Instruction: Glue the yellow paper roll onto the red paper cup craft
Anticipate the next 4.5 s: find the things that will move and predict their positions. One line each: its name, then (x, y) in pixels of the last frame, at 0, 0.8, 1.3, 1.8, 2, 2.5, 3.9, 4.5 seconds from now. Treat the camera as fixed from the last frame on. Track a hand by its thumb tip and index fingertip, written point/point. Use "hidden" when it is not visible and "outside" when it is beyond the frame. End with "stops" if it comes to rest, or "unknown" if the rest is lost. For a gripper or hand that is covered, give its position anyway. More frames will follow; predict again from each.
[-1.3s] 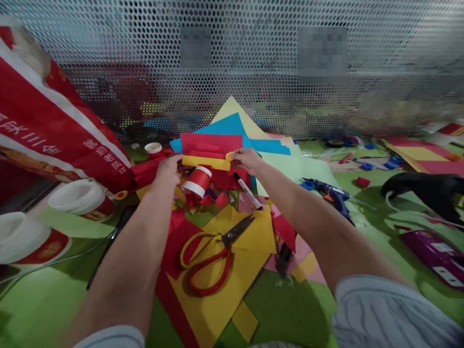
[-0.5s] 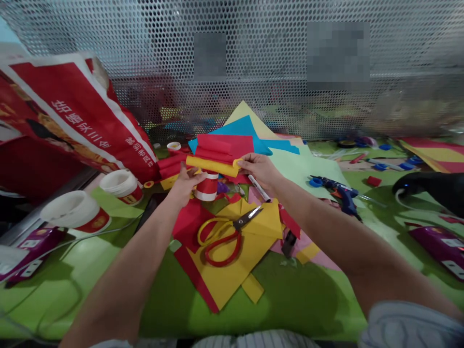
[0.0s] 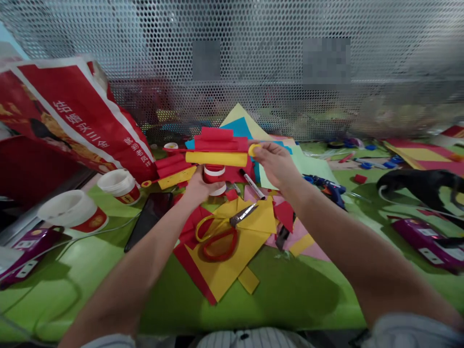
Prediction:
red paper cup craft with red and yellow paper tubes: (217, 159) (235, 170) (233, 164) (245, 180) (251, 183) (249, 192) (224, 179) (223, 179)
small yellow paper roll: (254, 150) (286, 189) (263, 203) hidden hidden hidden (264, 215) (264, 215)
blue hot glue gun: (326, 188) (326, 188) (326, 188) (326, 188) (326, 188) (326, 188) (335, 176) (319, 176)
left hand: (225, 184)/(214, 167) (244, 191)/(234, 176) (244, 190)/(232, 172) (254, 206)/(240, 184) (259, 210)/(244, 188) (253, 200)/(243, 181) (223, 175)/(214, 171) (219, 173)/(222, 175)
right hand: (253, 149)/(258, 152) (286, 189)/(287, 190) (265, 210)/(260, 211) (280, 189)/(274, 182) (279, 189)/(277, 178) (276, 193)/(273, 187) (324, 186)/(330, 184) (312, 186)/(309, 175)

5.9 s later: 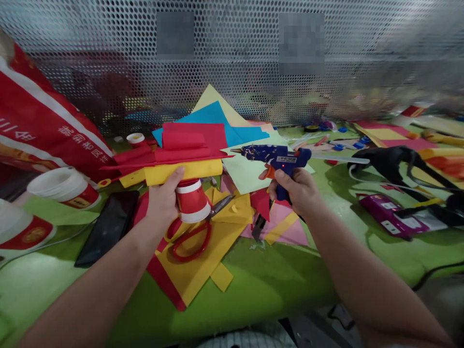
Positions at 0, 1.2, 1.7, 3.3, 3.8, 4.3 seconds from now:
red paper cup craft with red and yellow paper tubes: (186, 173) (186, 172) (185, 173) (211, 158) stops
blue hot glue gun: (276, 159) (274, 161) (273, 161) (204, 195) (194, 194) (196, 194)
left hand: (185, 169)/(173, 161) (184, 167)/(172, 160) (185, 168)/(173, 161) (220, 184)/(213, 182) unknown
right hand: (273, 171)/(268, 178) (264, 172)/(268, 184) (265, 172)/(271, 185) (212, 211)/(231, 233) (201, 207)/(221, 228) (203, 206)/(222, 226)

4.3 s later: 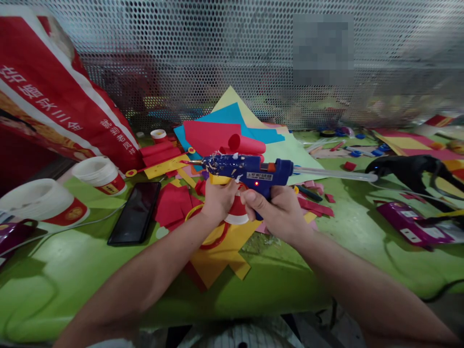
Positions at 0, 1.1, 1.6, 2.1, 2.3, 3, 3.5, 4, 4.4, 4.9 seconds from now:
red paper cup craft with red and yellow paper tubes: (238, 153) (237, 154) (229, 160) (222, 166) (217, 165) (217, 165) (217, 166) (225, 171) (228, 174) (229, 176)
small yellow paper roll: (254, 202) (254, 202) (254, 202) (254, 202) (254, 202) (254, 202) (261, 195) (306, 173) (297, 173) (294, 174)
blue hot glue gun: (251, 172) (248, 174) (253, 174) (385, 132) (357, 170) (341, 173) stops
right hand: (240, 190)/(251, 212) (238, 191)/(253, 216) (241, 193)/(254, 215) (360, 140)/(353, 152) (350, 168)/(343, 175) (279, 182)/(276, 185) (258, 202)/(255, 200) (283, 174)/(288, 176) (283, 174)/(286, 178) (279, 175)/(285, 179)

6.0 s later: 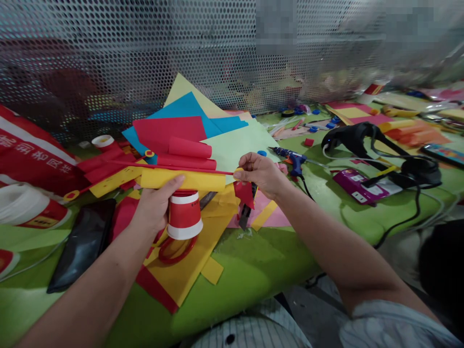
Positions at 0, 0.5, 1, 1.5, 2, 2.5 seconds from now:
right hand: (231, 176)/(241, 166) (232, 176)/(237, 167) (232, 172)/(238, 167) (235, 168)/(236, 171) (232, 172)/(235, 167) (241, 154)/(235, 166)

